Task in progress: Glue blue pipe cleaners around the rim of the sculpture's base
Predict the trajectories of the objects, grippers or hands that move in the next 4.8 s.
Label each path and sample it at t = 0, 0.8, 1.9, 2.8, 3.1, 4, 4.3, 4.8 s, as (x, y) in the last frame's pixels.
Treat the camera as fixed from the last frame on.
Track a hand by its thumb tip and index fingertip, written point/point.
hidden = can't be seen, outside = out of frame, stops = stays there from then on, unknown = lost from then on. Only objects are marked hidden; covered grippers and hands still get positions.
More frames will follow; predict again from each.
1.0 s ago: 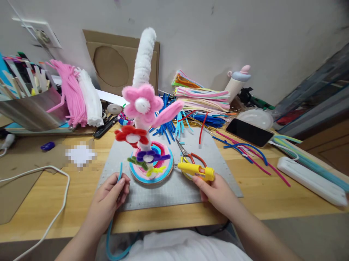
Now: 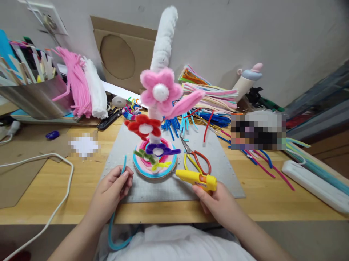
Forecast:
yellow hot glue gun: (198, 180) (195, 184) (175, 192) (156, 192) (150, 191) (143, 200) (147, 198) (215, 183)
light blue pipe cleaner: (111, 225) (110, 228) (102, 230) (96, 230) (94, 232) (91, 234) (96, 232) (102, 231)
left hand: (133, 171)/(132, 176) (131, 171)/(132, 176) (124, 174)/(126, 178) (117, 175)/(121, 180) (115, 176)/(120, 181) (113, 177)/(119, 182) (116, 176)/(120, 181) (109, 172)/(120, 176)
right hand: (192, 185)/(189, 185) (189, 189)/(188, 190) (172, 197)/(178, 203) (159, 195)/(166, 202) (155, 194)/(160, 197) (150, 201)/(154, 198) (153, 200)/(156, 199) (213, 176)/(206, 184)

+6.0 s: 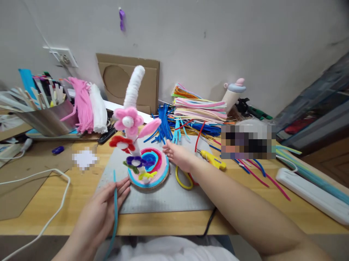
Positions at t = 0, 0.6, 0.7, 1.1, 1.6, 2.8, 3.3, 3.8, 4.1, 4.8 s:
pipe cleaner flower sculpture with round base: (133, 146) (128, 142) (129, 140) (127, 138) stops
light blue pipe cleaner: (116, 217) (112, 211) (112, 208) (114, 210) (116, 210) (116, 209) (116, 209) (118, 207) (120, 206) (124, 202)
left hand: (117, 186)/(123, 182) (128, 156)/(131, 155) (131, 149)/(134, 149) (112, 169)/(115, 167) (155, 190)/(157, 190) (154, 191)/(155, 193) (154, 190)/(155, 192) (155, 189)/(156, 191) (156, 187)/(157, 191) (158, 186)/(158, 191)
right hand: (165, 140)/(163, 147) (176, 156)/(172, 157) (176, 156)/(172, 157) (179, 179)/(177, 176) (177, 190)/(169, 186) (174, 195)/(164, 182) (172, 196)/(162, 181) (172, 197)/(163, 182) (172, 196)/(165, 181) (180, 180)/(171, 166)

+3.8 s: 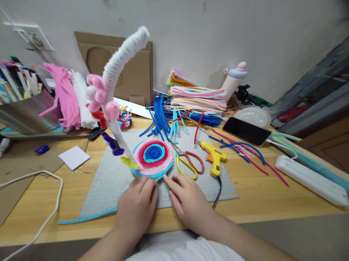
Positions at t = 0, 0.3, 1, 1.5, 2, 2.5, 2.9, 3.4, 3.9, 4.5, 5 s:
pipe cleaner flower sculpture with round base: (116, 131) (116, 130) (117, 132) (119, 131) (120, 130) (121, 130) stops
light blue pipe cleaner: (113, 209) (116, 207) (120, 203) (118, 207) (117, 208) (108, 210) (105, 197) (108, 208) (104, 208) (103, 202) (102, 200)
left hand: (153, 186)/(155, 188) (155, 184)/(156, 188) (156, 182)/(157, 187) (155, 181)/(156, 186) (155, 184)/(158, 184) (145, 189)/(152, 183) (139, 189)/(147, 183) (143, 203)/(155, 197) (136, 195)/(152, 182) (136, 188)/(150, 182) (137, 189)/(151, 182)
right hand: (172, 192)/(162, 178) (172, 192)/(164, 177) (180, 175)/(169, 160) (169, 171)/(168, 172) (168, 171)/(164, 170) (168, 170)/(164, 171) (168, 171)/(164, 172) (168, 170)/(164, 172) (168, 171)/(164, 171) (168, 171)/(164, 172) (164, 173)/(164, 172)

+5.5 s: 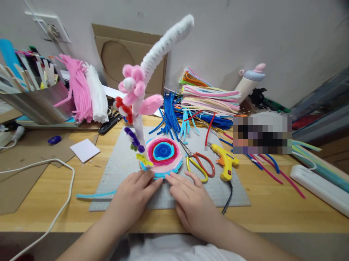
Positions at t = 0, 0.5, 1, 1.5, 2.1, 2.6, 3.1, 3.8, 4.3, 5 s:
light blue pipe cleaner: (115, 194) (114, 193) (116, 182) (146, 182) (142, 177) (142, 177) (142, 172) (142, 170) (142, 170) (146, 175)
left hand: (147, 187)/(161, 180) (148, 186)/(161, 180) (147, 183)/(160, 180) (137, 185)/(146, 182) (137, 174)/(140, 175) (139, 174)/(136, 177) (140, 169)/(136, 169) (140, 162)/(138, 153) (139, 162)/(139, 152) (142, 164)/(141, 142)
right hand: (180, 199)/(168, 196) (188, 191)/(178, 190) (170, 180)/(162, 172) (164, 176)/(164, 177) (164, 176)/(163, 178) (164, 176)/(163, 178) (164, 177)/(163, 178) (164, 177)/(163, 178) (164, 177)/(163, 178) (187, 158)/(186, 154)

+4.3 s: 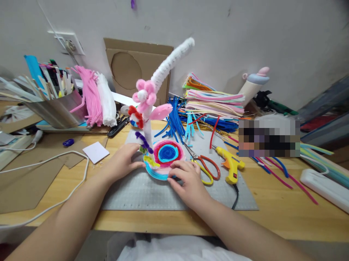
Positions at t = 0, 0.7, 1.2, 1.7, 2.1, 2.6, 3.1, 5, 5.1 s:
pipe cleaner flower sculpture with round base: (147, 132) (151, 132) (178, 139) (185, 136) (183, 136) (183, 134) (184, 135) (183, 134) (183, 131)
light blue pipe cleaner: (148, 171) (152, 176) (149, 184) (154, 184) (156, 183) (157, 182) (157, 185) (158, 188) (160, 188)
left hand: (146, 163)/(145, 154) (148, 166)/(147, 144) (152, 199)/(142, 170) (149, 194)/(140, 169) (150, 179)/(142, 159) (150, 180)/(140, 158) (149, 183)/(142, 173) (148, 166)/(145, 153) (147, 173)/(143, 158)
right hand: (170, 178)/(169, 180) (192, 160)/(191, 156) (178, 145)/(179, 134) (189, 170)/(183, 160) (189, 172)/(184, 160) (178, 193)/(181, 171) (181, 185)/(174, 178) (167, 182)/(181, 149) (168, 180)/(177, 146)

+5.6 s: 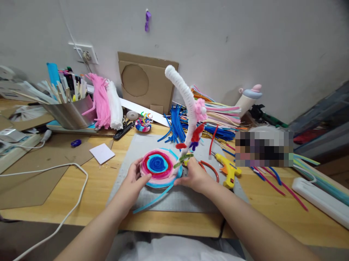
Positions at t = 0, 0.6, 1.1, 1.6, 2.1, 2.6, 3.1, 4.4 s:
yellow hot glue gun: (229, 169) (229, 169) (229, 169) (229, 169) (229, 169) (229, 169) (229, 169) (249, 172)
light blue pipe cleaner: (165, 192) (180, 196) stops
left hand: (150, 170)/(144, 157) (153, 166)/(154, 155) (163, 153)/(166, 151) (163, 153)/(165, 153) (162, 154)/(165, 155) (160, 154)/(164, 154) (160, 153)/(165, 153) (171, 169)/(178, 164)
right hand: (174, 182)/(176, 151) (184, 179)/(178, 153) (184, 180)/(178, 155) (184, 180)/(179, 153) (183, 180)/(179, 151) (188, 168)/(189, 145) (201, 157)/(202, 154) (246, 178)/(244, 183)

